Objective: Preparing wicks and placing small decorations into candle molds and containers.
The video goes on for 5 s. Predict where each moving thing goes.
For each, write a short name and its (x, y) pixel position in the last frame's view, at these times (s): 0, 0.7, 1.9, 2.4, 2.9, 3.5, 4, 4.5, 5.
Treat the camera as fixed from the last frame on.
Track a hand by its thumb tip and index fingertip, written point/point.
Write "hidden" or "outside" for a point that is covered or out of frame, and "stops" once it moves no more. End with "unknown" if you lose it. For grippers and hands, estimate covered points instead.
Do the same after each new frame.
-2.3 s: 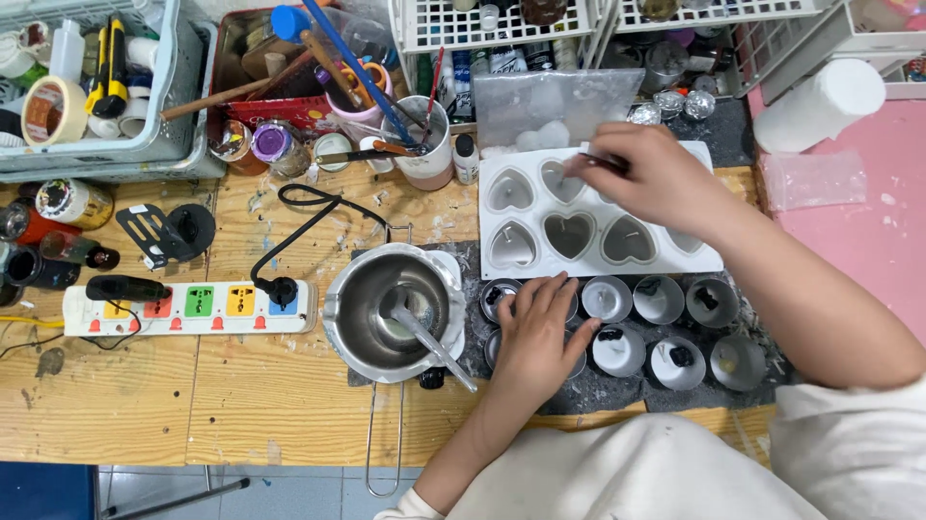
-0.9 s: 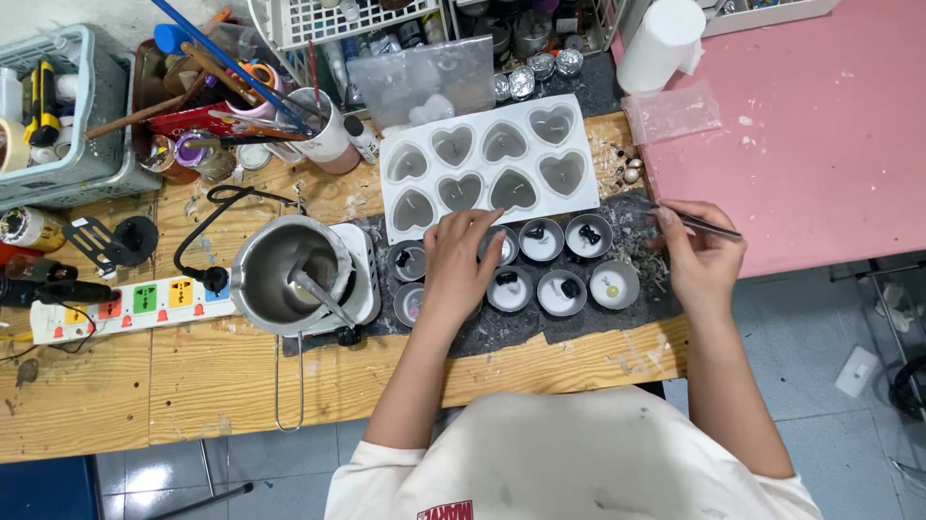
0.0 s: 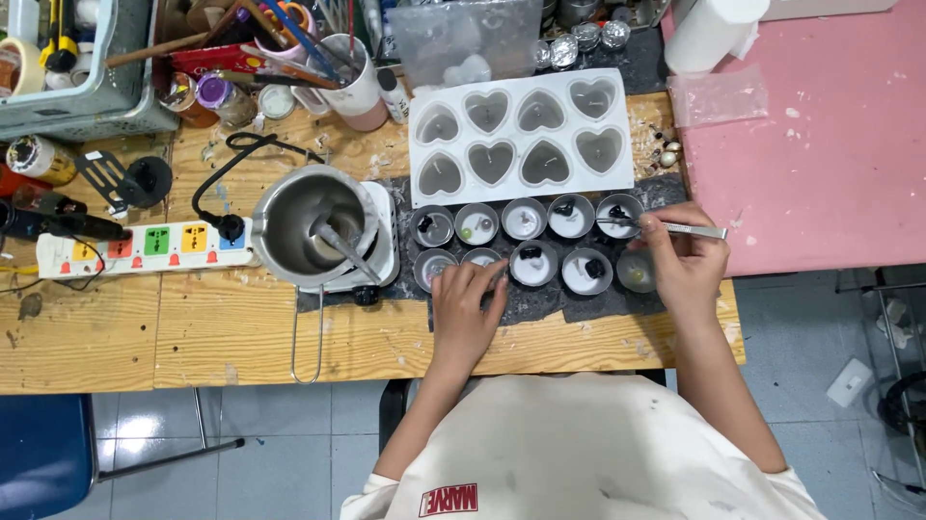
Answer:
metal tweezers: (666, 227) (539, 268) (550, 150) (526, 130) (532, 127) (627, 136) (751, 238) (746, 263) (690, 227)
short white wick: (489, 159) (489, 159) (489, 159) (489, 159) (489, 157) (551, 159) hidden hidden hidden
left hand: (505, 283)/(504, 264) (487, 308)/(479, 284) (500, 259)/(491, 231) (501, 230)/(490, 205) (499, 228)/(488, 204) (501, 228)/(492, 204) (580, 237)/(581, 212) (631, 217)/(646, 211) (630, 213)/(632, 197)
right hand: (647, 220)/(650, 219) (515, 273)/(522, 263) (534, 152)/(547, 150) (511, 135)/(526, 134) (519, 129)/(531, 129) (618, 127)/(629, 136) (731, 224)/(744, 236) (718, 248)/(733, 255) (672, 220)/(683, 225)

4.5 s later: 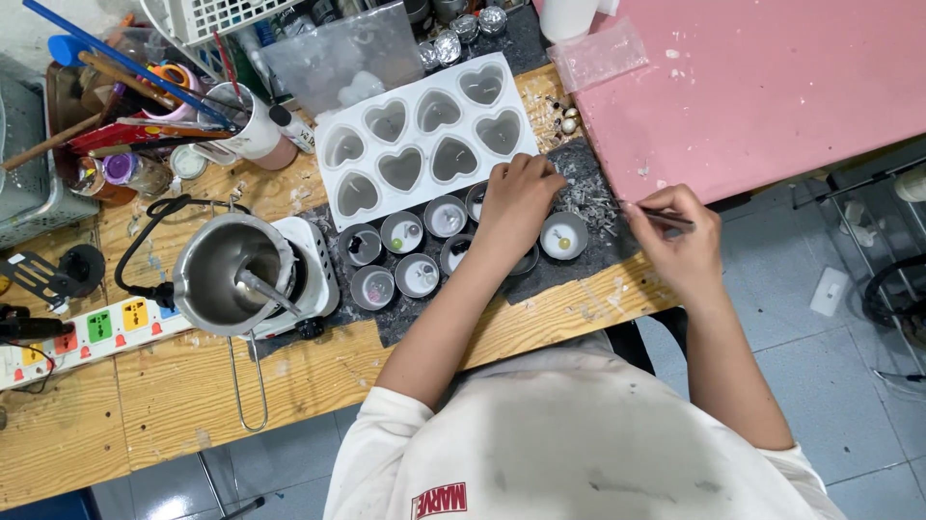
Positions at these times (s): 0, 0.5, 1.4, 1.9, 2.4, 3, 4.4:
metal tweezers: (658, 215) (605, 192) (626, 204) (647, 222) (671, 213) (635, 226) (496, 212)
short white wick: hidden hidden hidden hidden (603, 205) (541, 218) (454, 224)
left hand: (545, 197)/(558, 187) (549, 193)/(547, 176) (560, 213)/(550, 171) (560, 216)/(548, 171) (588, 227)/(577, 185) (542, 230)/(535, 216) (450, 240)/(446, 224)
right hand: (629, 207)/(645, 211) (586, 190)/(599, 192) (602, 197)/(616, 205) (618, 217)/(634, 219) (658, 197)/(671, 208) (620, 208)/(634, 219) (466, 230)/(449, 210)

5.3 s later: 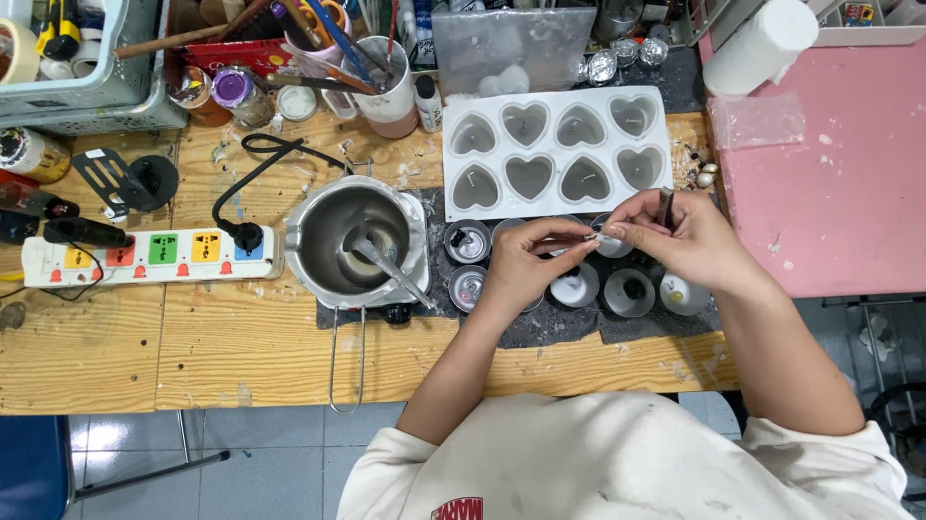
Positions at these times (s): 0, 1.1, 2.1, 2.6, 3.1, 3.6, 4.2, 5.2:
metal tweezers: (667, 211) (527, 167) (533, 170) (533, 170) (532, 170) (531, 172) (532, 171) (826, 216)
short white wick: (598, 234) (516, 171) (520, 174) (520, 173) (519, 174) (519, 176) (519, 174) (521, 164)
left hand: (588, 245)/(588, 230) (551, 244)/(521, 211) (553, 246)/(521, 212) (553, 246)/(521, 212) (554, 246)/(522, 212) (554, 247)/(522, 213) (554, 247)/(521, 208) (562, 246)/(540, 209)
right hand: (618, 231)/(610, 228) (533, 176)/(533, 167) (534, 181)/(532, 168) (535, 181)/(533, 168) (534, 181)/(533, 169) (534, 183)/(535, 171) (534, 181)/(535, 170) (887, 179)/(769, 196)

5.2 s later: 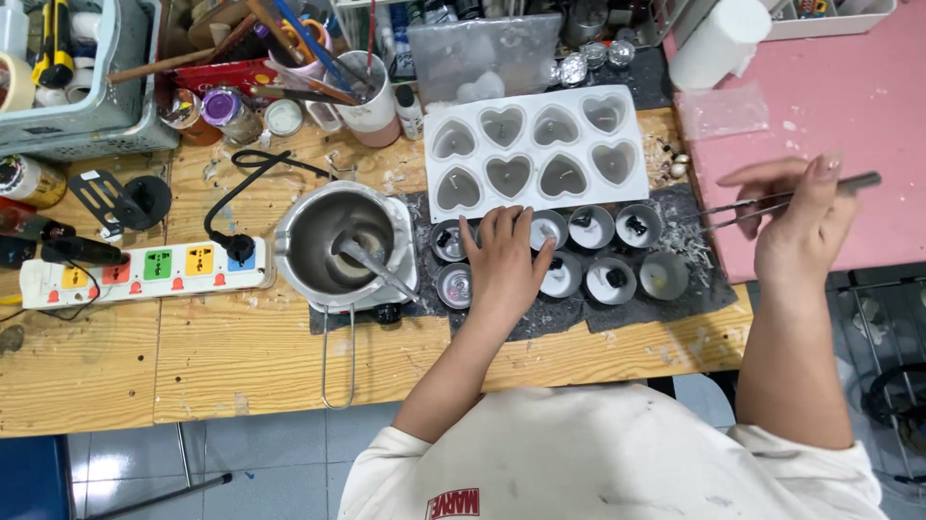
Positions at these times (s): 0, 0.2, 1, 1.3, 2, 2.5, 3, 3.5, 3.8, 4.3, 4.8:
metal tweezers: (789, 199) (778, 228) (695, 113) (665, 106) (643, 99) (638, 93) (638, 93) (633, 91) (628, 91) (625, 90) (643, 92)
left hand: (549, 245)/(526, 212) (560, 252)/(543, 219) (530, 283)/(536, 264) (564, 259)/(567, 234) (571, 129)/(579, 99) (563, 125)/(570, 98) (562, 130)/(566, 103) stops
right hand: (837, 160)/(736, 185) (789, 203)/(759, 217) (687, 106)/(699, 106) (654, 104)/(669, 107) (630, 99)/(646, 97) (627, 91)/(641, 92) (625, 90)/(641, 91) (621, 88)/(637, 89) (618, 87)/(631, 88) (613, 88)/(628, 86) (632, 90)/(645, 89)

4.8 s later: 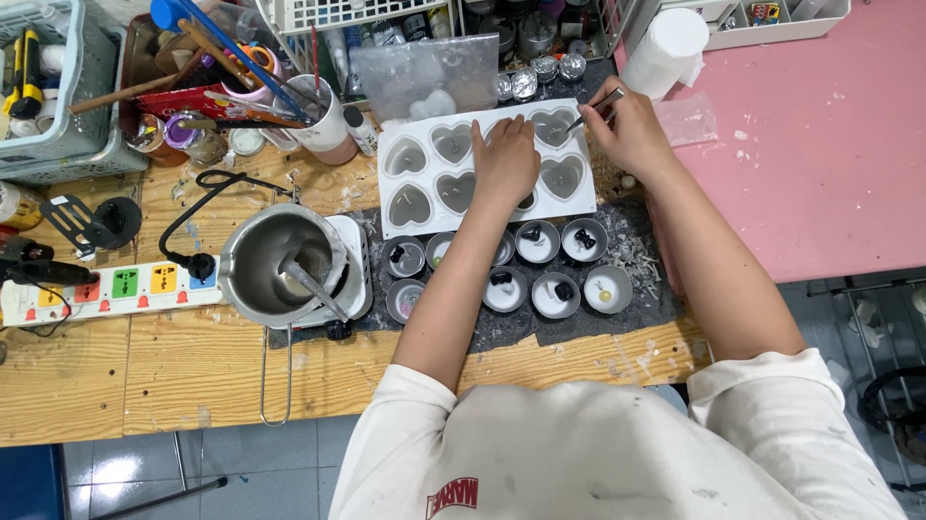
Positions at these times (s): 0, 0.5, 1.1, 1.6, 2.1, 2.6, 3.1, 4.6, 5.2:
metal tweezers: (595, 110) (582, 109) (585, 111) (593, 116) (584, 115) (577, 115) (580, 115) (585, 118) (670, 124)
left hand: (527, 153)/(526, 126) (528, 153)/(525, 127) (527, 154)/(526, 126) (528, 155)/(525, 128) (527, 155)/(525, 126) (528, 157)/(524, 127) (526, 156)/(524, 127) (524, 158)/(521, 127) (520, 239)/(538, 217)
right hand: (582, 108)/(596, 106) (572, 107)/(586, 107) (573, 110)/(587, 109) (583, 114)/(596, 115) (572, 114)/(585, 114) (567, 114)/(580, 113) (569, 115)/(583, 114) (575, 116)/(589, 113) (649, 110)/(661, 117)

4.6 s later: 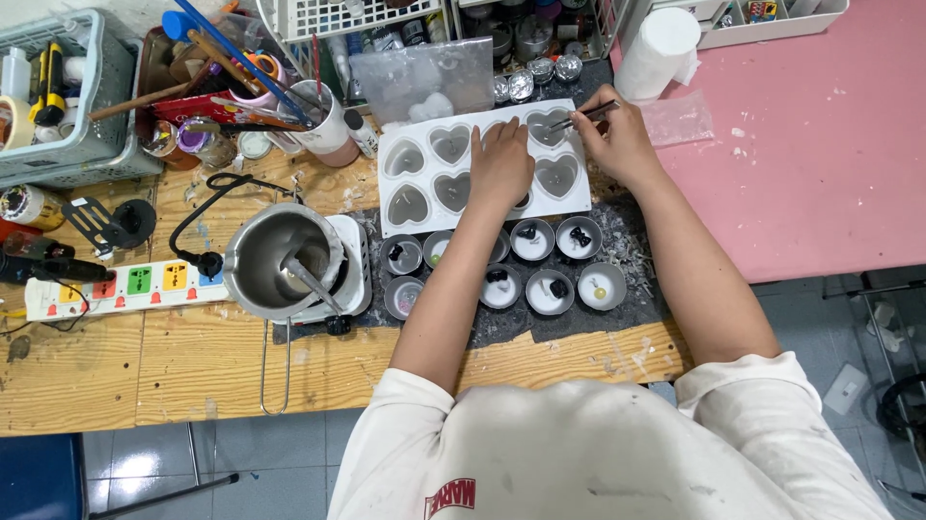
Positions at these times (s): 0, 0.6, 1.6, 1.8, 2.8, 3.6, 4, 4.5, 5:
metal tweezers: (583, 117) (666, 122) (552, 194) (542, 191) (533, 194) (548, 180) (548, 186) stops
left hand: (525, 158)/(521, 127) (517, 236)/(534, 214) (490, 235)/(488, 213) (489, 240)/(487, 218) (494, 245)/(490, 222) (495, 245)/(490, 222) (497, 246)/(492, 221) (497, 246)/(492, 220) (484, 246)/(491, 217)
right hand: (573, 115)/(587, 113) (645, 109)/(657, 116) (541, 194)/(552, 191) (533, 193)/(544, 189) (519, 201)/(526, 192) (533, 187)/(543, 179) (538, 189)/(552, 184) (522, 195)/(533, 188) (526, 199)/(536, 191)

